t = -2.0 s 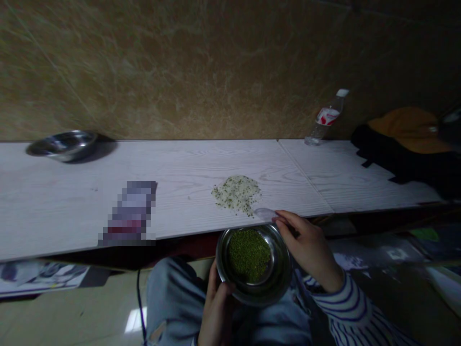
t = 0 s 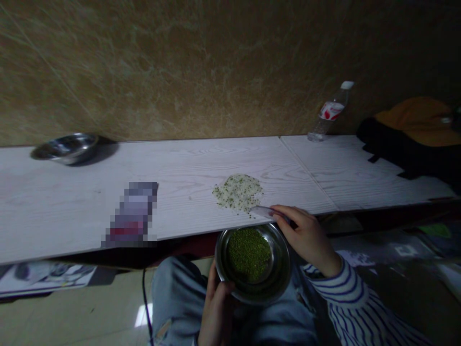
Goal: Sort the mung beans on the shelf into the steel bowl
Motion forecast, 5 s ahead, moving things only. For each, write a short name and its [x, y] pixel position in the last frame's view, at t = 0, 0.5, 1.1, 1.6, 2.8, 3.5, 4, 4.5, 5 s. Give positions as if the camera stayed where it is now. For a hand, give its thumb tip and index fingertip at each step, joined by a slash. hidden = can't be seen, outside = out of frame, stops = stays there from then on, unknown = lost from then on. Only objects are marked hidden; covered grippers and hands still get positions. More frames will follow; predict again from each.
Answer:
steel bowl of mung beans: [253, 262] [251, 261] [250, 262] [251, 262] [238, 263] [252, 266] stops
clear plastic scraper: [261, 211] [261, 214] [261, 213] [257, 216] [262, 220] [263, 217] [250, 201] [249, 199] [253, 207]
left hand: [231, 276]/[220, 250] [231, 277]/[220, 251] [229, 278]/[217, 251] [229, 280]/[218, 251] [217, 279]/[209, 252] [228, 280]/[219, 252] stops
right hand: [277, 216]/[269, 208] [278, 218]/[270, 211] [277, 218]/[269, 210] [273, 221]/[265, 213] [278, 223]/[270, 215] [280, 218]/[272, 212] [265, 202]/[257, 197] [263, 201]/[256, 196] [269, 211]/[261, 205]

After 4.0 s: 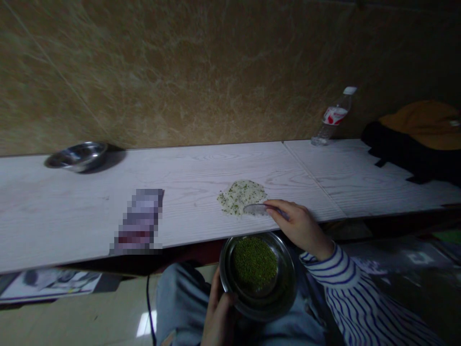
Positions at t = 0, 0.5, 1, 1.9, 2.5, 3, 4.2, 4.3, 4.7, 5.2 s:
clear plastic scraper: [255, 209] [254, 206] [259, 215] [257, 225] [258, 211] [255, 217] [265, 224] [263, 226] [262, 219] [254, 224]
right hand: [270, 210]/[263, 204] [269, 208]/[262, 203] [275, 219]/[266, 212] [274, 227]/[266, 221] [272, 213]/[265, 206] [271, 218]/[263, 213] [283, 229]/[274, 221] [281, 230]/[272, 222] [277, 224]/[269, 216] [270, 228]/[261, 221]

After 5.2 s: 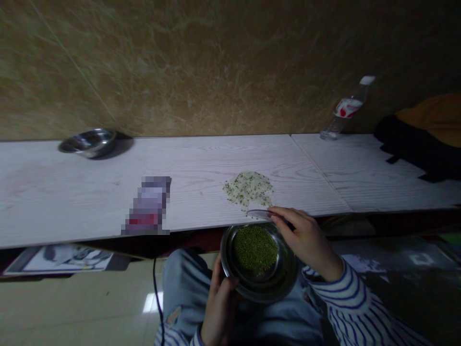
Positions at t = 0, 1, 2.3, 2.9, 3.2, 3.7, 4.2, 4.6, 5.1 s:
steel bowl of mung beans: [259, 259] [258, 260] [256, 260] [257, 261] [256, 260] [251, 258] [242, 260] [250, 259] [250, 260]
clear plastic scraper: [259, 213] [257, 208] [257, 210] [255, 206] [253, 210] [254, 210] [262, 220] [273, 207] [245, 179]
left hand: [235, 274]/[226, 247] [235, 274]/[224, 247] [233, 273]/[224, 247] [234, 273]/[224, 247] [233, 273]/[223, 246] [229, 271]/[217, 246] [221, 275]/[212, 250] [228, 271]/[218, 246] [226, 271]/[216, 248]
right hand: [275, 218]/[266, 210] [273, 211]/[265, 204] [272, 213]/[263, 206] [270, 207]/[261, 200] [267, 210]/[258, 204] [270, 213]/[261, 208] [279, 225]/[271, 217] [288, 212]/[283, 204] [254, 179]/[248, 179]

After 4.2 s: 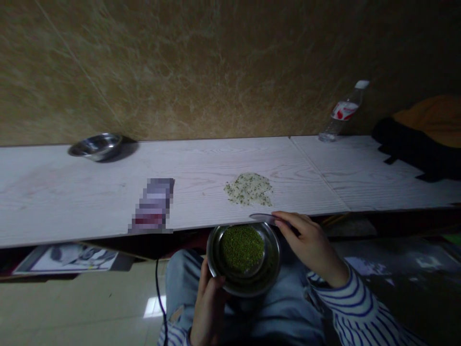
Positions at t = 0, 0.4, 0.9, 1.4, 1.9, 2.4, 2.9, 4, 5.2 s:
steel bowl of mung beans: [243, 258] [251, 256] [251, 258] [247, 259] [250, 258] [253, 254] [256, 253] [256, 253] [252, 252]
clear plastic scraper: [262, 218] [272, 206] [246, 180] [224, 184] [239, 193] [245, 197] [251, 203] [256, 210] [244, 202]
left hand: [223, 271]/[214, 248] [230, 268]/[220, 245] [227, 268]/[217, 247] [222, 270]/[214, 248] [227, 271]/[218, 246] [231, 266]/[220, 242] [234, 265]/[222, 241] stops
right hand: [278, 223]/[271, 215] [287, 211]/[281, 203] [254, 179]/[248, 179] [234, 174]/[227, 178] [249, 182]/[242, 187] [258, 189]/[249, 194] [262, 196]/[253, 199] [272, 210]/[262, 206] [260, 201]/[250, 198]

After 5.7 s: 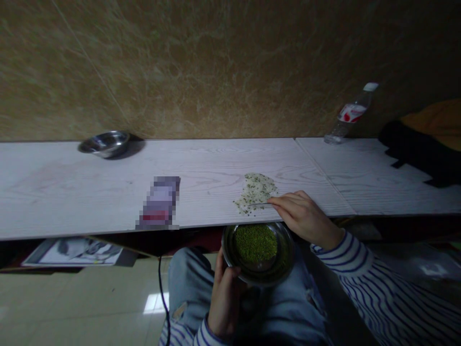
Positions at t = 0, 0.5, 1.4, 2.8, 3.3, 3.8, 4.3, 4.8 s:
clear plastic scraper: [259, 205] [260, 212] [258, 216] [237, 200] [251, 192] [255, 188] [269, 189] [265, 193]
left hand: [237, 263]/[228, 240] [237, 264]/[227, 240] [235, 264]/[223, 239] [232, 266]/[220, 245] [237, 267]/[226, 243] [238, 265]/[227, 243] stops
right hand: [278, 207]/[267, 203] [278, 215]/[267, 209] [275, 218]/[264, 213] [246, 207]/[240, 194] [261, 197]/[255, 186] [267, 192]/[260, 183] [281, 193]/[275, 183] [280, 198]/[271, 190]

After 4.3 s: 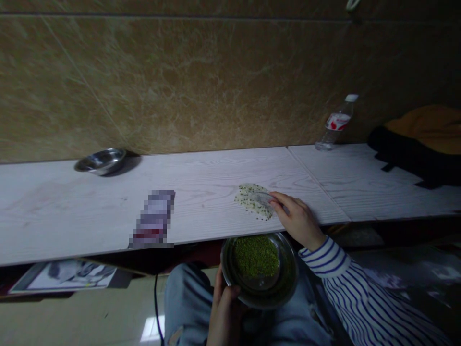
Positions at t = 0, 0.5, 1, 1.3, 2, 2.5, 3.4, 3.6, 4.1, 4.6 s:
clear plastic scraper: [262, 199] [259, 204] [263, 209] [267, 215] [264, 219] [265, 220] [262, 220] [262, 228] [264, 220] [265, 216]
right hand: [274, 203]/[268, 193] [273, 209]/[264, 201] [278, 216]/[269, 207] [282, 222]/[272, 214] [281, 223]/[270, 216] [282, 224]/[272, 217] [278, 226]/[269, 218] [279, 232]/[269, 223] [278, 225]/[269, 214] [279, 222]/[270, 211]

